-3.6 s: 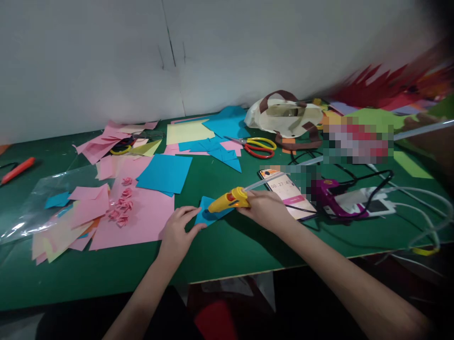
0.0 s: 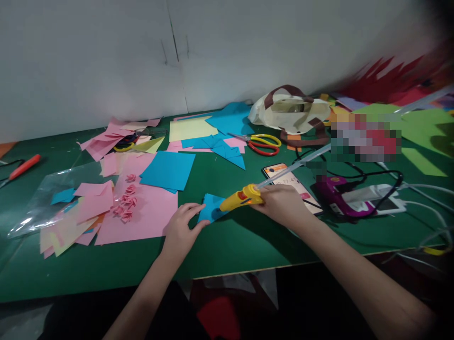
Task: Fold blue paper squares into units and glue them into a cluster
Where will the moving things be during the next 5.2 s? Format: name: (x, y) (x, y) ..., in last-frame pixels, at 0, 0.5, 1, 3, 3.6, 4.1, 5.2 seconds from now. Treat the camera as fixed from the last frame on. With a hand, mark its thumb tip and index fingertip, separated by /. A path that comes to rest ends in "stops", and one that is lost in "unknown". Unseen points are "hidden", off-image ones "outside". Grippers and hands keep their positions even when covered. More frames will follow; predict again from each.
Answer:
yellow hot glue gun: (243, 197) (250, 183) (245, 188) (299, 140) stops
left hand: (207, 218)/(206, 205) (206, 217)/(205, 201) (206, 218)/(204, 201) (208, 219)/(212, 204) (208, 218)/(213, 205) (209, 220)/(214, 211) (209, 225)/(219, 221)
right hand: (251, 200)/(256, 197) (245, 193)/(261, 174) (242, 198)/(256, 188) (286, 135)/(310, 123) (246, 185)/(237, 180) (231, 210)/(222, 210) (227, 217)/(220, 214)

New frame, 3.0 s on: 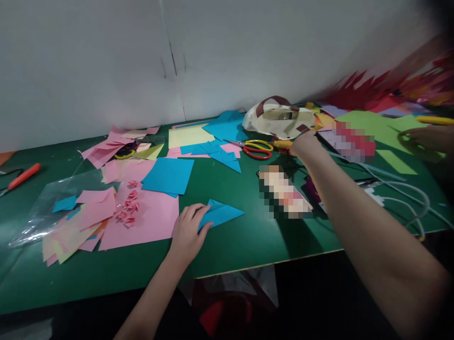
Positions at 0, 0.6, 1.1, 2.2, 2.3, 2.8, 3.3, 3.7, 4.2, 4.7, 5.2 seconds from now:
folded blue paper triangle: (220, 213) (220, 212) (217, 212) (215, 209) (215, 209) (214, 209) (213, 208) (213, 207) (213, 209) (214, 209) (212, 192)
left hand: (209, 220)/(212, 207) (209, 220)/(213, 208) (210, 222)/(214, 213) (210, 226)/(219, 222) (208, 227)/(219, 222) (200, 234)/(220, 223) (212, 239)/(221, 224) (211, 238)/(221, 222) (209, 240)/(219, 223) (209, 236)/(218, 223) (175, 202)/(176, 193)
right hand: (278, 141)/(298, 130) (243, 188)/(235, 183) (230, 211)/(222, 212) (226, 218)/(220, 216) (226, 220)/(220, 217) (227, 218)/(218, 219) (225, 217)/(219, 222) (226, 218)/(215, 221) (224, 218)/(211, 217) (226, 217)/(212, 216) (226, 189)/(220, 175)

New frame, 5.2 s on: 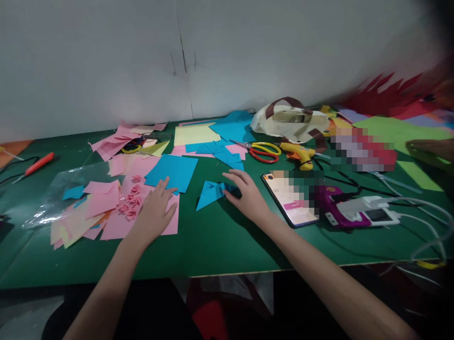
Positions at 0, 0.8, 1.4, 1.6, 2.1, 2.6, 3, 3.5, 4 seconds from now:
folded blue paper triangle: (214, 193) (226, 167) stops
blue paper square: (172, 173) (171, 173) (219, 201) (219, 208) (221, 216) (221, 214) (221, 213) (220, 211) (220, 209)
left hand: (175, 200)/(178, 191) (185, 200)/(181, 184) (201, 231)/(213, 216) (205, 234)/(214, 231) (211, 229)/(215, 209) (202, 231)/(212, 218) (196, 239)/(217, 223) (194, 236)/(217, 219) (193, 233)/(216, 216)
right hand: (227, 190)/(223, 175) (221, 197)/(220, 178) (233, 200)/(226, 186) (239, 215)/(227, 213) (240, 221)/(241, 228) (235, 207)/(247, 218) (234, 204)/(248, 214) stops

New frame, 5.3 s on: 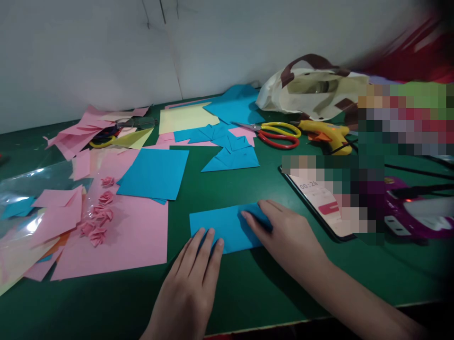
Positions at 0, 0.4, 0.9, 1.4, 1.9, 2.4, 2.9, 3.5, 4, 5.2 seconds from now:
left hand: (203, 269)/(224, 240) (201, 269)/(224, 240) (227, 285)/(231, 243) (250, 328)/(232, 246) (242, 305)/(232, 247) (239, 302)/(232, 247) (241, 307)/(232, 246) (211, 309)/(202, 255) (207, 325)/(198, 260) (198, 250)/(214, 234)
right hand: (247, 210)/(260, 224) (247, 211)/(259, 224) (247, 210)/(259, 224) (249, 210)/(248, 190) (242, 226)/(233, 226) (238, 239)/(223, 235) (245, 245)/(222, 235) (266, 240)/(236, 234) (282, 224)/(257, 216) (243, 230)/(235, 227)

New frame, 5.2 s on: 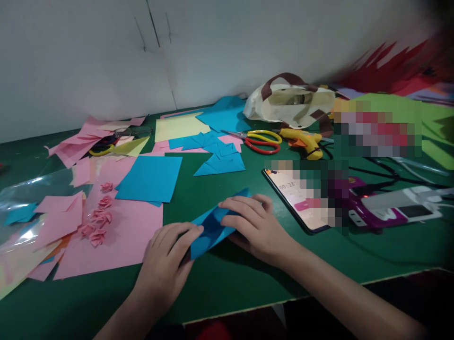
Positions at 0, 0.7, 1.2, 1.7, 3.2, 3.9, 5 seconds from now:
blue paper square: (216, 225) (213, 229) (223, 229) (217, 214) (225, 218) (223, 220) (229, 221)
left hand: (190, 245)/(203, 230) (191, 248)/(199, 247) (195, 251)/(203, 251) (203, 249)/(210, 238) (214, 260)/(219, 233) (212, 260)/(220, 233) (216, 263)/(226, 236)
right hand: (228, 226)/(221, 224) (230, 230)/(218, 230) (222, 266)/(228, 252) (224, 229)/(229, 240) (230, 220)/(240, 234) (230, 218)/(234, 227) (242, 257)/(231, 249)

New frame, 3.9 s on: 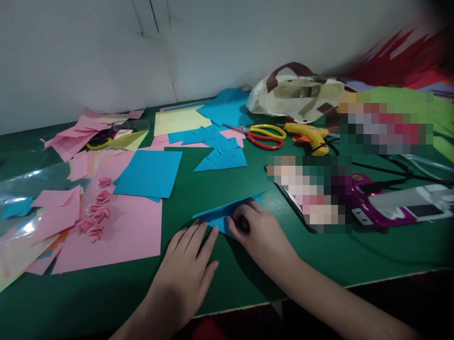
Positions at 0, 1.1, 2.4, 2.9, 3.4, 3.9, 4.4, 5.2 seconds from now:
blue paper square: (223, 216) (229, 218) (224, 267) (230, 263) (228, 268) stops
left hand: (212, 256)/(220, 230) (216, 260)/(226, 233) (196, 257)/(212, 243) (203, 251)/(211, 230) (201, 251)/(209, 222) (202, 252)/(213, 222) (204, 252)/(215, 236) (204, 254)/(216, 238)
right hand: (231, 215)/(235, 224) (242, 254)/(231, 246) (223, 232)/(223, 193) (233, 215)/(220, 208) (234, 233)/(217, 226) (234, 239)/(217, 231) (235, 239)/(216, 231) (231, 242)/(217, 237)

